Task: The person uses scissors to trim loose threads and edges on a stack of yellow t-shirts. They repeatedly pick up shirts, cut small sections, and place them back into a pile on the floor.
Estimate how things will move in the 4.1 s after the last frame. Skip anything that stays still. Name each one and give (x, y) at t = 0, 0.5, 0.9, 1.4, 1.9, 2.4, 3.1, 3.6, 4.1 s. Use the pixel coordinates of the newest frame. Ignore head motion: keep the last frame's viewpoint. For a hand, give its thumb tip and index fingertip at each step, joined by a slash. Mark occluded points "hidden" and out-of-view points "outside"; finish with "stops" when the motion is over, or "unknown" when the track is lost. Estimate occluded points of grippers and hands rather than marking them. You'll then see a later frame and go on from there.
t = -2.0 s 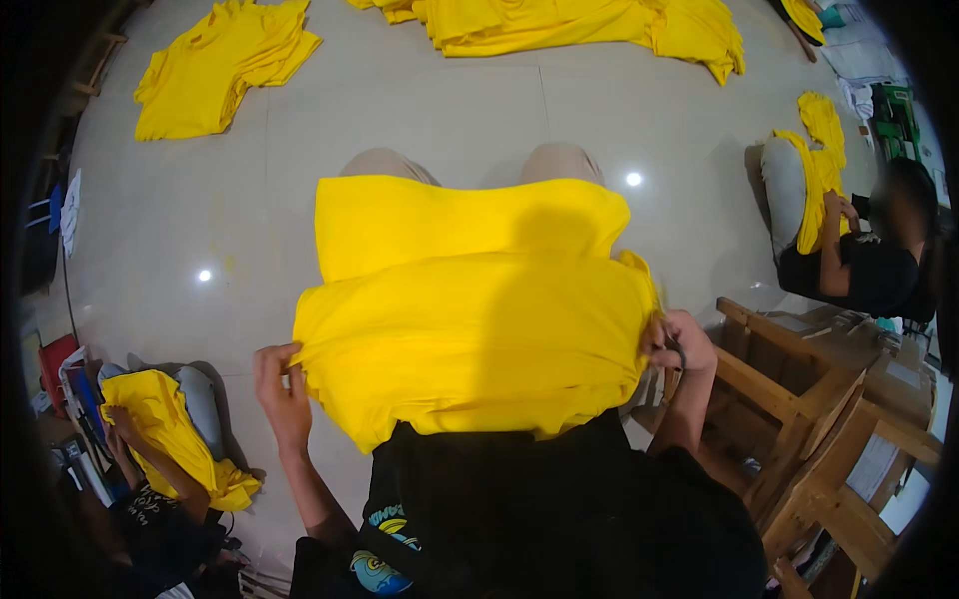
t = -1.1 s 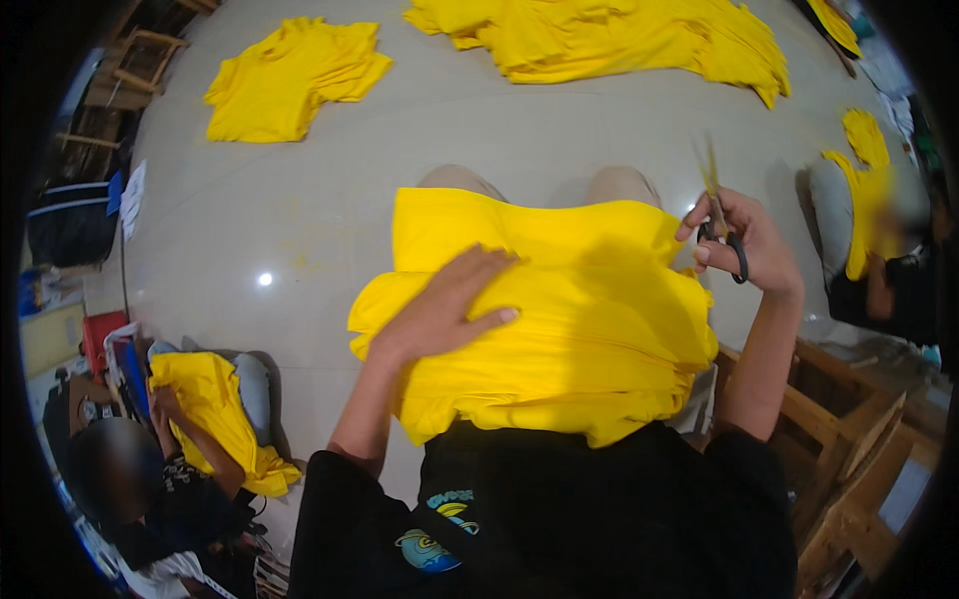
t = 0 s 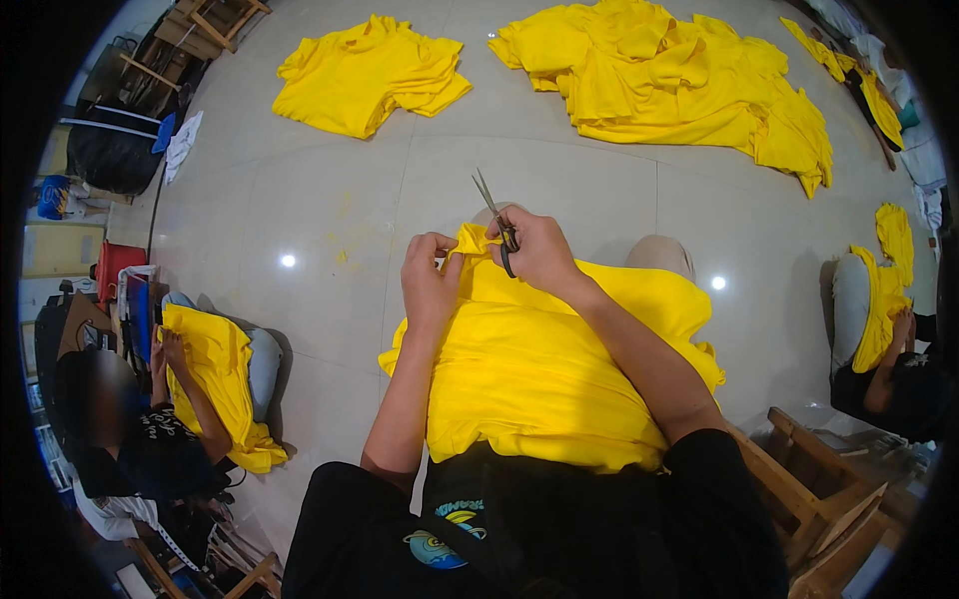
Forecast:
black-handled scissors: (501, 228) (498, 239) (495, 238) (494, 239) (506, 222) (500, 228) (472, 247) (489, 243) (497, 234)
left hand: (456, 253)/(447, 246) (463, 265)/(455, 257) (463, 261)/(456, 261) (462, 260)/(452, 240) (467, 269)/(465, 250) (474, 271)/(461, 248) (465, 279)/(452, 247) (463, 289)/(450, 242) (456, 281)/(444, 252)
right hand: (493, 244)/(498, 231) (488, 254)/(487, 237) (479, 256)/(480, 243) (478, 253)/(478, 241) (489, 230)/(491, 219) (481, 241)/(486, 223) (474, 266)/(473, 239) (477, 261)/(480, 236) (473, 251)/(479, 232)

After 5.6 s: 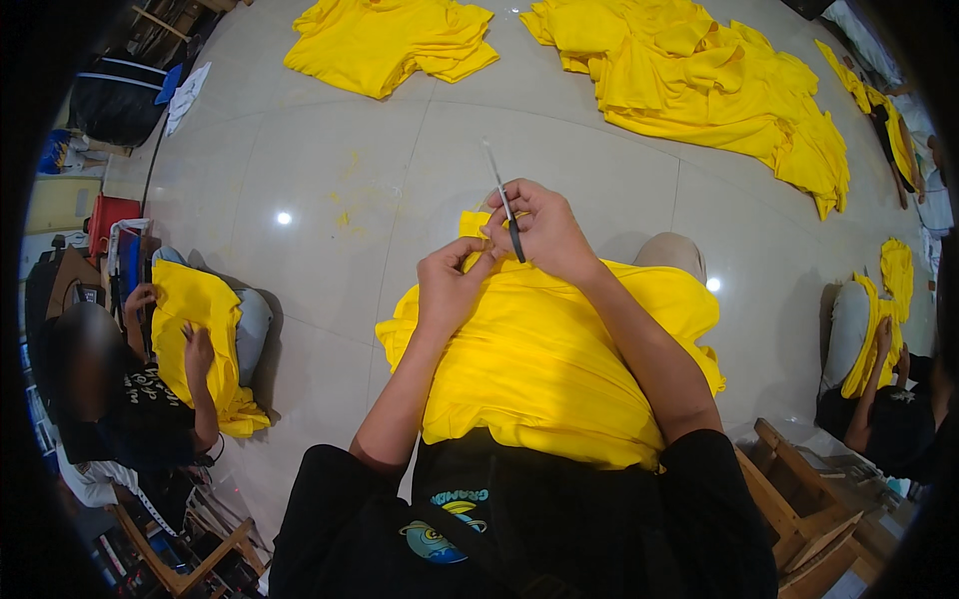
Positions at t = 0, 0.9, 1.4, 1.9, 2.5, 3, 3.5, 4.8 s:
black-handled scissors: (509, 214) (504, 271) (500, 270) (498, 266) (496, 265) (498, 261) (521, 245) (495, 266)
left hand: (494, 255)/(486, 247) (449, 227)/(452, 236) (453, 229)/(457, 236) (457, 233)/(467, 239) (461, 234)/(471, 242) (451, 232)/(464, 238) (481, 246)/(476, 238) (457, 234)/(460, 239)
right hand: (489, 228)/(493, 208) (500, 285)/(501, 294) (496, 280)/(497, 291) (482, 274)/(491, 288) (481, 273)/(490, 289) (493, 256)/(493, 280) (516, 245)/(505, 259) (487, 274)/(489, 289)

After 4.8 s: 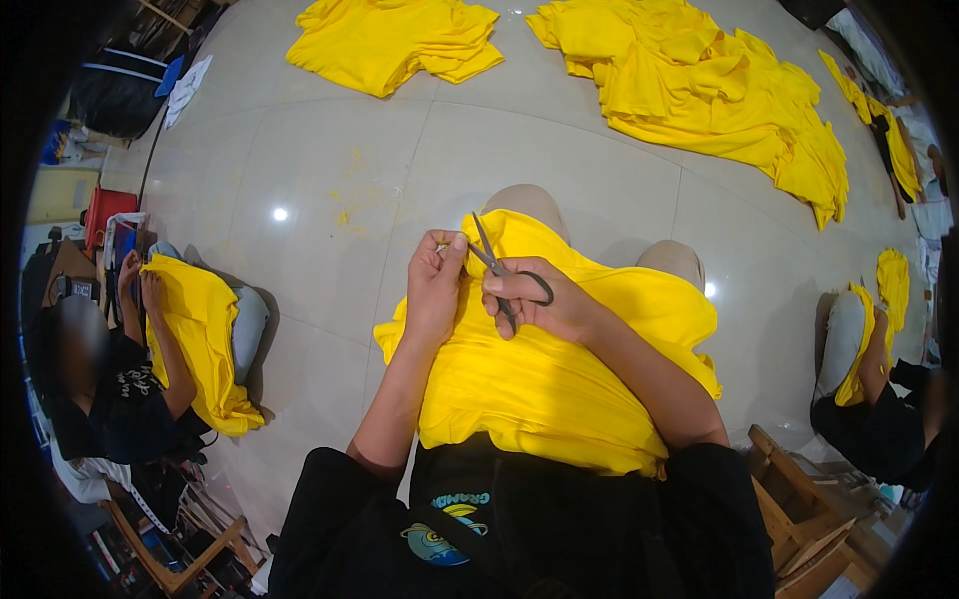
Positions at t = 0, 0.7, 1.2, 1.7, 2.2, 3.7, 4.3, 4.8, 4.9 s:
black-handled scissors: (499, 271) (491, 266) (511, 251) (515, 240) (540, 229) (503, 279) (503, 265) stops
left hand: (460, 237)/(463, 242) (461, 237)/(469, 246) (452, 234)/(462, 240) (458, 232)/(466, 238) (437, 215)/(434, 206) (461, 203)/(475, 213) (471, 219)/(483, 222) stops
right hand: (491, 279)/(491, 294) (479, 269)/(488, 292) (498, 258)/(504, 273) (491, 263)/(511, 242) (514, 240)/(522, 218) (492, 297)/(489, 300) (492, 270)/(497, 285) (487, 270)/(486, 278) (486, 271)/(486, 278)

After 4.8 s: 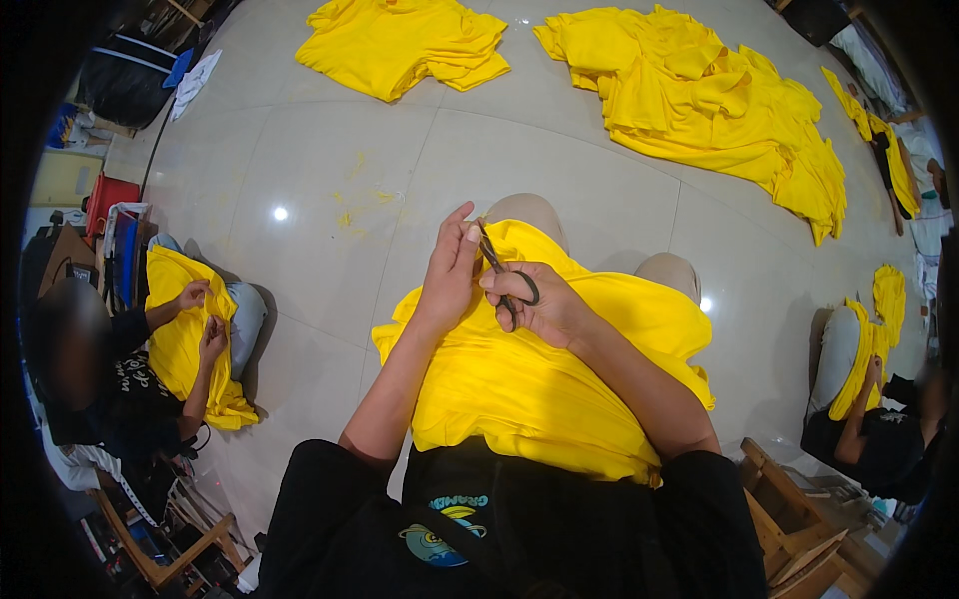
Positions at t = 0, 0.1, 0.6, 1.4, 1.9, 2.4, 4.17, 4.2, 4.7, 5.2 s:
black-handled scissors: (499, 271) (499, 271) (499, 271) (551, 235) (526, 252) (516, 276) (525, 246) (524, 248) (532, 240) (532, 240)
left hand: (469, 228)/(483, 227) (469, 229)/(483, 226) (471, 231)/(485, 228) (319, 197)/(310, 197) (477, 232)/(470, 231) (494, 260)/(475, 251) (483, 254)/(478, 248) (476, 251)/(472, 246) (496, 272)/(489, 258) (386, 210)/(390, 209)
right hand: (487, 277)/(486, 284) (487, 278)/(486, 284) (486, 278)/(490, 290) (521, 246)/(527, 239) (506, 271)/(515, 256) (494, 304)/(500, 284) (506, 264)/(513, 243) stops

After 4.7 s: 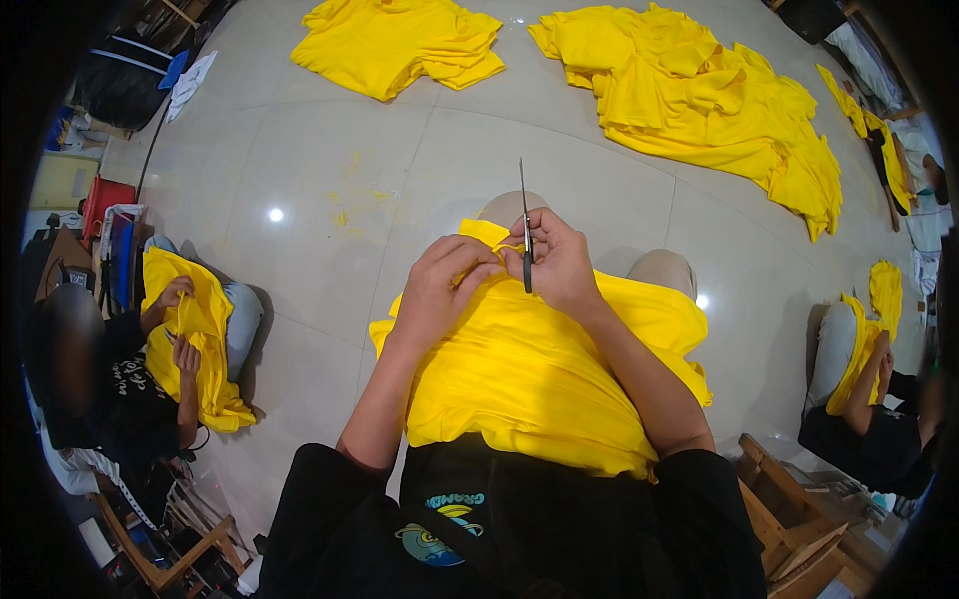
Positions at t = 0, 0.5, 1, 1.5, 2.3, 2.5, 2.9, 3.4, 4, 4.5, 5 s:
black-handled scissors: (527, 237) (528, 237) (527, 236) (528, 234) (533, 231) (538, 228) (519, 238) (511, 242) (515, 240) (508, 268) (505, 269)
left hand: (492, 268)/(486, 255) (382, 208)/(387, 207) (484, 257)/(482, 232) (477, 250)/(480, 250) (457, 252)/(455, 261) (457, 252)/(464, 256) (466, 265)/(480, 248) (462, 270)/(468, 238) (481, 262)/(477, 259) (453, 241)/(452, 247) (456, 241)/(455, 246)
right hand: (503, 254)/(513, 232) (502, 255)/(513, 234) (502, 251)/(512, 237) (504, 247)/(511, 237) (508, 237)/(515, 230) (511, 233)/(520, 226) (500, 251)/(511, 228) (488, 260)/(501, 237) (493, 254)/(501, 237) (517, 292)/(518, 273) (520, 288)/(520, 277)

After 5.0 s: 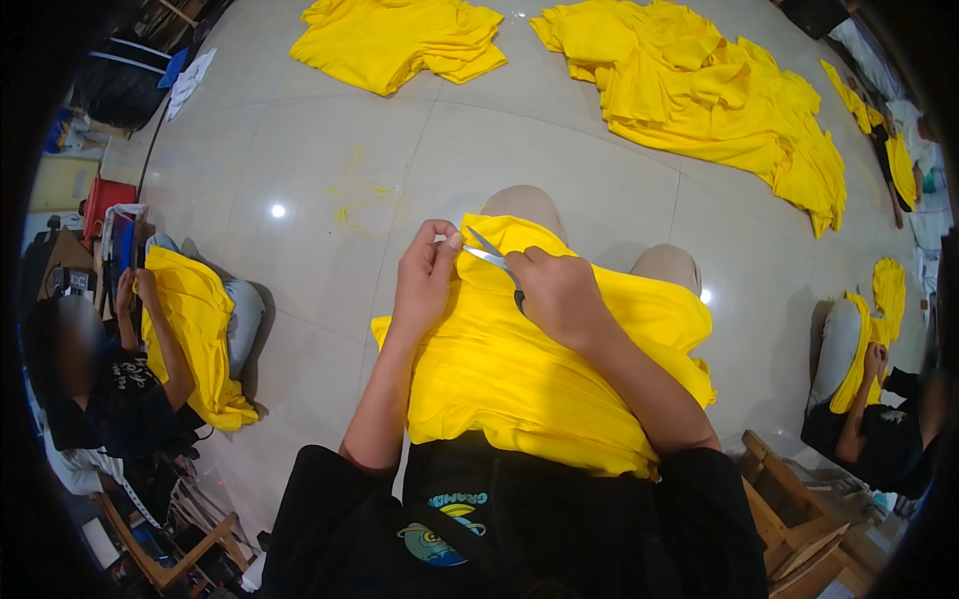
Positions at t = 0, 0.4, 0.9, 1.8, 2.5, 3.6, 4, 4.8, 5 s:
black-handled scissors: (506, 265) (489, 255) (482, 252) (481, 253) (480, 253) (711, 311) (715, 322) (699, 436) (704, 435)
yellow t-shirt: (535, 349) (536, 351) (536, 352) (542, 357) (540, 355) (569, 343) (567, 343) (558, 374) (547, 362)
left hand: (456, 236)/(456, 242) (459, 239)/(456, 243) (457, 238)/(455, 244) (456, 238)/(457, 245) (461, 243)/(455, 247) (461, 238)/(450, 244) (438, 235)/(437, 229) (368, 335)/(375, 320) (491, 274)/(496, 245)
right hand: (521, 284)/(521, 273) (511, 283)/(503, 257) (507, 280)/(501, 260) (502, 276)/(501, 265) (505, 281)/(502, 269) (700, 322)/(710, 316) (701, 325)/(710, 318) (677, 465)/(682, 442) (688, 458)/(689, 435)

